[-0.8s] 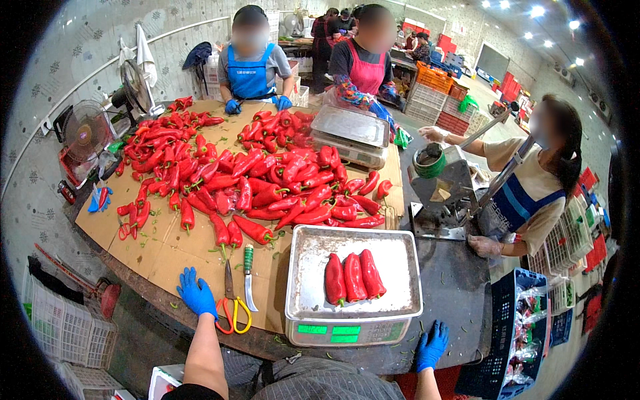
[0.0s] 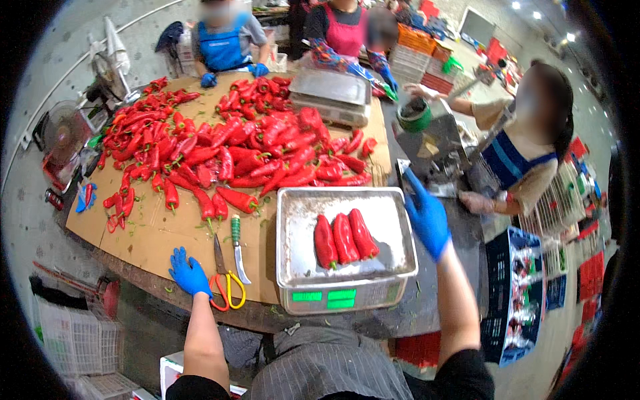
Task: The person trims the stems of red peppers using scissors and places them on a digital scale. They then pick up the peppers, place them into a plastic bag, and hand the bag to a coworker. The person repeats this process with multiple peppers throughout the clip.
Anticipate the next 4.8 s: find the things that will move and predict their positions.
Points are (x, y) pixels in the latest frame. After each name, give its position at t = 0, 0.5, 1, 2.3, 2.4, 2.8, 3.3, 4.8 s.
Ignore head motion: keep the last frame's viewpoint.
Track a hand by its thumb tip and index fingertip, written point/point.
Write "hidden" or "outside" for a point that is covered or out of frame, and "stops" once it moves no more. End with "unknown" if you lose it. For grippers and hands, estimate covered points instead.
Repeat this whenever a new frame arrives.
bunch of three red peppers: (345, 238) (345, 238) (343, 241) (362, 244) (360, 245) (356, 240) (341, 222) hidden
digital scale with steel tray and green displays: (345, 247) (345, 247) (345, 247) (345, 247) (345, 247) (345, 247) (345, 247) (399, 258)
left hand: (190, 260)/(182, 249) (195, 260)/(186, 248) (200, 261)/(192, 250) (206, 274)/(201, 263) (204, 272)/(200, 261) (203, 273)/(198, 260) (202, 271)/(196, 257) (356, 239)/(361, 236)
right hand: (408, 202)/(409, 174) (337, 104)/(331, 84) (332, 269)/(350, 223) (357, 275)/(369, 229) (357, 276)/(366, 231) (351, 271)/(360, 227) (342, 251)/(340, 205) (470, 253)/(462, 249)

